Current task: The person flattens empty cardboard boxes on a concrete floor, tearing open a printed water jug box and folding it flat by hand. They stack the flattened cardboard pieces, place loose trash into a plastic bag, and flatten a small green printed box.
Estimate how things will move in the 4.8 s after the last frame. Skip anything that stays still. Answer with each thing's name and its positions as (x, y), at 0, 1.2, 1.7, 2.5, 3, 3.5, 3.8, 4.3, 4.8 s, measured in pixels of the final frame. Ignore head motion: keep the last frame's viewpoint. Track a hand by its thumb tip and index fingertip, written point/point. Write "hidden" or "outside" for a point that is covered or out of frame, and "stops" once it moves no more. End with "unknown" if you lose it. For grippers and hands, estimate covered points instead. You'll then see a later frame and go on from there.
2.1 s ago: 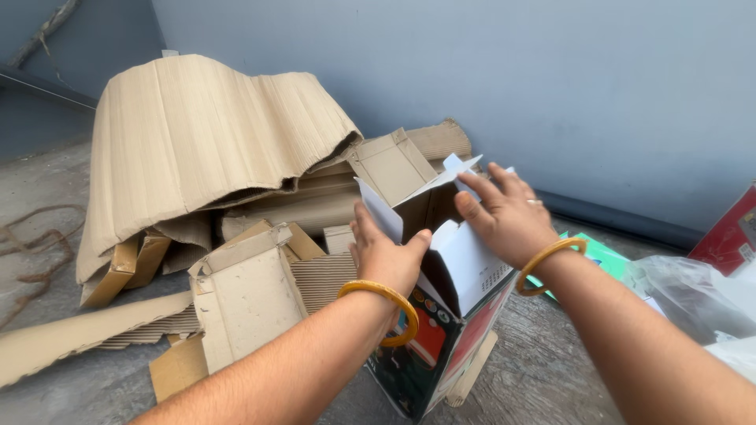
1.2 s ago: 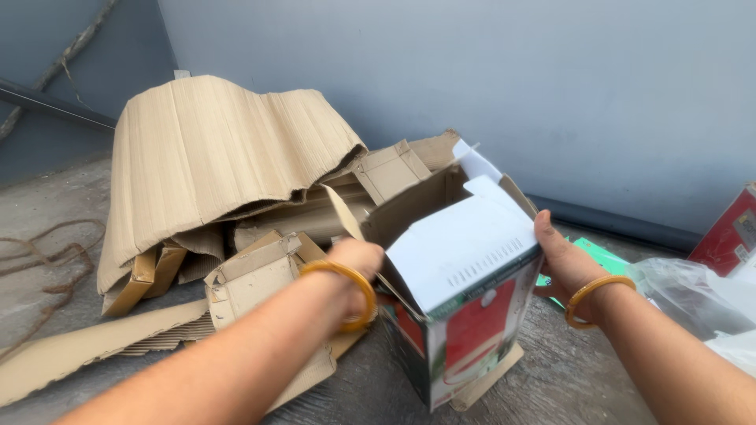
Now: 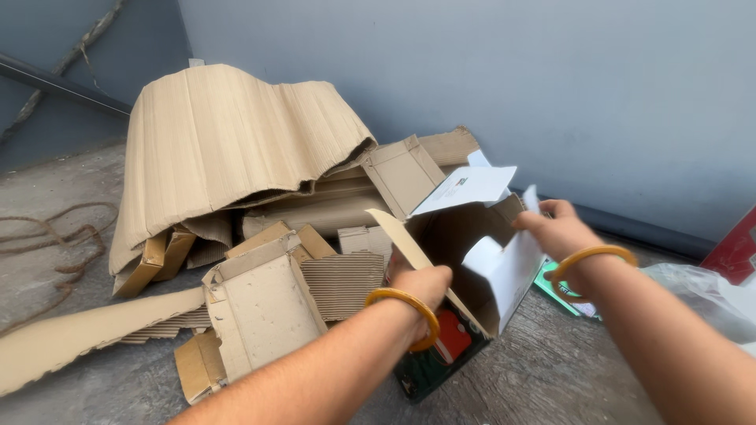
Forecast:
printed Travel Star water jug box: (455, 283) (448, 296) (442, 299) (452, 296) (489, 307) (493, 300) (496, 263) (496, 249) (500, 319)
left hand: (446, 277)/(417, 255) (460, 258)/(443, 167) (443, 245)/(413, 199) (468, 262)/(444, 206) (537, 306)/(527, 238) (443, 246)/(409, 236) (375, 234)/(348, 254) (369, 191)/(360, 212) (407, 277)/(386, 278)
right hand: (514, 224)/(540, 207) (478, 269)/(524, 231) (454, 281)/(504, 247) (576, 325)/(535, 259) (570, 362)/(587, 320) (552, 305)/(570, 304) (586, 261)/(583, 260) (622, 269)/(626, 275) (669, 311)/(634, 330)

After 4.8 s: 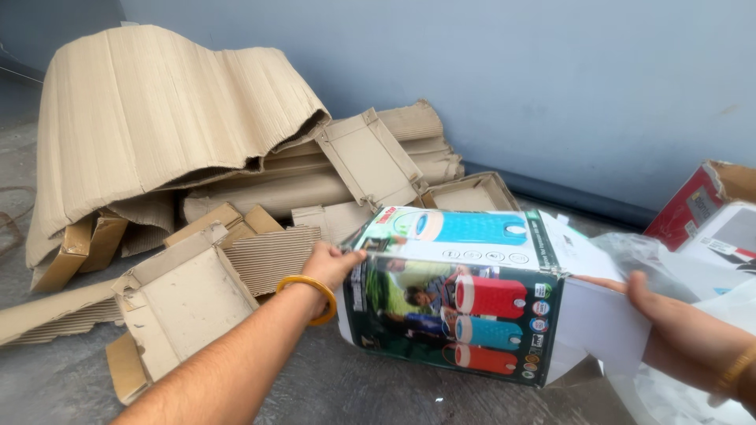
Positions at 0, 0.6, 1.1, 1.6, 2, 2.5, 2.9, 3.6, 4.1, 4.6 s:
printed Travel Star water jug box: (461, 293) (465, 309) (465, 306) (471, 307) (476, 308) (467, 315) (472, 324) (463, 306) (456, 310) (452, 309)
left hand: (363, 253)/(342, 256) (368, 265)/(334, 274) (372, 248)/(370, 271) (369, 272)/(366, 294) (379, 276)/(386, 292) (376, 271)/(390, 293) (406, 339)/(358, 290) (410, 311)/(366, 279) (404, 334)/(359, 302) (398, 339)/(359, 328)
right hand: (626, 277)/(591, 298) (498, 310)/(513, 247) (516, 305)/(575, 273) (524, 304)/(571, 301) (540, 314)/(588, 300) (471, 332)/(500, 279) (483, 350)/(538, 292) (442, 328)/(441, 297) (436, 329)/(439, 299) (432, 336)/(437, 304)

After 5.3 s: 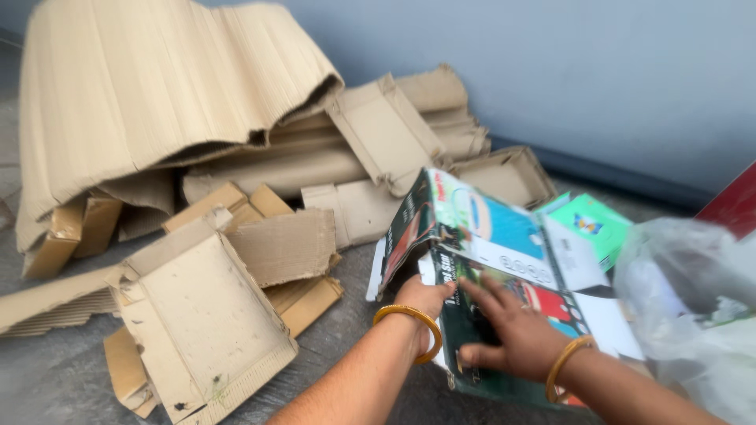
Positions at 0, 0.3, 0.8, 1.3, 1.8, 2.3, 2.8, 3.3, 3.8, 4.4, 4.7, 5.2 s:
printed Travel Star water jug box: (496, 277) (479, 257) (547, 194) (530, 245) (528, 299) (482, 312) (458, 366) (455, 369) (457, 376) (451, 354) (452, 333) (456, 344)
left hand: (453, 279)/(456, 280) (436, 232)/(443, 236) (396, 200)/(392, 217) (395, 206)/(339, 211) (403, 248)/(382, 268) (376, 264)/(352, 274) (387, 345)/(358, 304) (442, 366)/(437, 328) (436, 344)/(427, 312) (392, 268)/(353, 238) (375, 204)/(360, 217) (366, 236)/(372, 252)
right hand: (461, 358)/(461, 277) (507, 364)/(487, 275) (595, 176)/(617, 163) (683, 166)/(684, 162) (628, 229)/(618, 231) (598, 252)/(624, 251) (498, 340)/(525, 297) (449, 361)/(454, 324) (445, 338)/(446, 309) (439, 324)/(446, 295) (437, 321)/(445, 295) (450, 315)/(448, 289)

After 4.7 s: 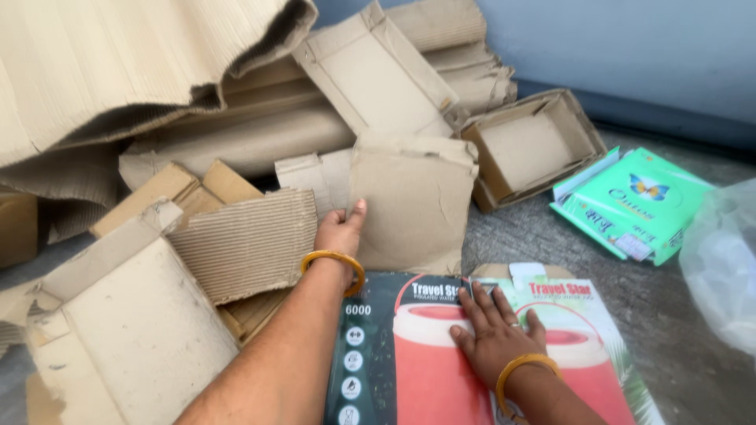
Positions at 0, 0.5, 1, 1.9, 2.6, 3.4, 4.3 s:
printed Travel Star water jug box: (478, 348) (483, 362) (488, 382) (500, 383) (500, 394) stops
left hand: (369, 183)/(352, 198) (358, 229)/(369, 245) (365, 367)/(371, 305) (451, 309)/(431, 267) (404, 301)/(387, 263) (393, 353)/(367, 310) (379, 375)/(367, 352)
right hand: (457, 327)/(465, 290) (472, 316)/(468, 281) (484, 294)/(478, 276) (441, 320)/(454, 284) (444, 320)/(458, 287) (434, 339)/(457, 303) (439, 400)/(458, 359)

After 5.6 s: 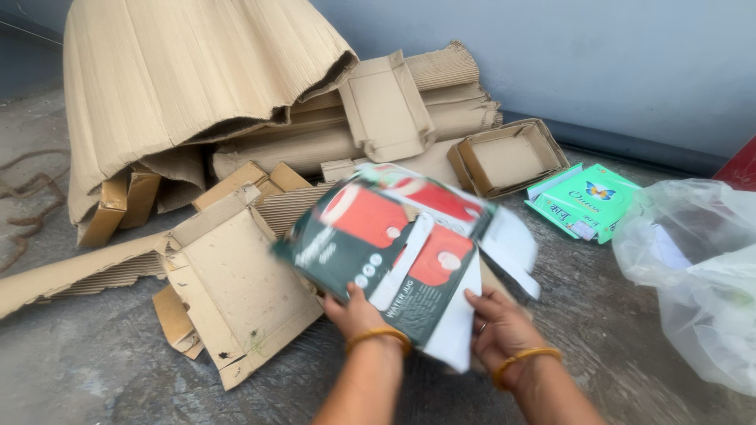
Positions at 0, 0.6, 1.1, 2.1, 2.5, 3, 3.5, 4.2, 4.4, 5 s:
printed Travel Star water jug box: (402, 260) (443, 286) (451, 296) (461, 295) (457, 295) (460, 292) (462, 293) (453, 292) (450, 284) (495, 173)
left hand: (348, 283)/(335, 281) (419, 346)/(402, 367) (405, 356)/(436, 318) (465, 350)/(467, 318) (472, 361)/(468, 340) (463, 375)/(472, 336) (453, 380)/(466, 328) (456, 398)/(485, 364) (469, 378)/(491, 356) (486, 178)/(510, 159)
right hand: (467, 289)/(462, 283) (511, 336)/(504, 334) (528, 356)/(532, 346) (443, 386)/(447, 349) (478, 386)/(478, 352) (475, 352)/(494, 325) (479, 324)/(502, 297) (548, 371)/(598, 362) (560, 330)/(564, 330) (625, 147)/(656, 114)

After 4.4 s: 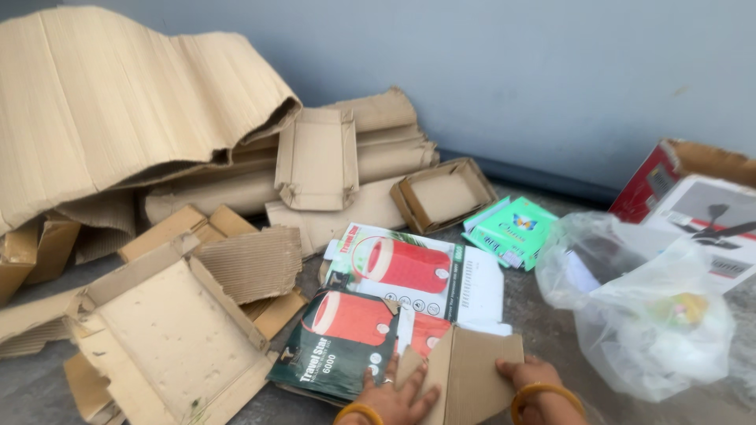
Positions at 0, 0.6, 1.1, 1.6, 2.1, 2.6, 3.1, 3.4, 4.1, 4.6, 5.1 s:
printed Travel Star water jug box: (396, 319) (424, 219) (408, 210) (425, 255) (438, 261) (490, 258) (473, 265) (441, 272) (434, 275) (390, 246) (410, 268)
left hand: (415, 413)/(436, 389) (415, 225)/(436, 207) (382, 158)/(386, 137) (383, 167)/(392, 160) (388, 154)/(397, 142) (372, 207)/(381, 181) (379, 214)/(387, 206) (368, 219)/(365, 216) (374, 270)/(367, 255) (350, 225)/(354, 197) (359, 225)/(369, 204)
right hand: (496, 356)/(501, 355) (526, 197)/(549, 168) (444, 157)/(439, 146) (395, 206)/(413, 165) (413, 185)/(418, 170) (408, 219)/(417, 188) (401, 231)/(404, 217) (422, 242)/(419, 230) (412, 254)/(402, 248) (435, 142)/(448, 170) (462, 250)/(458, 182)

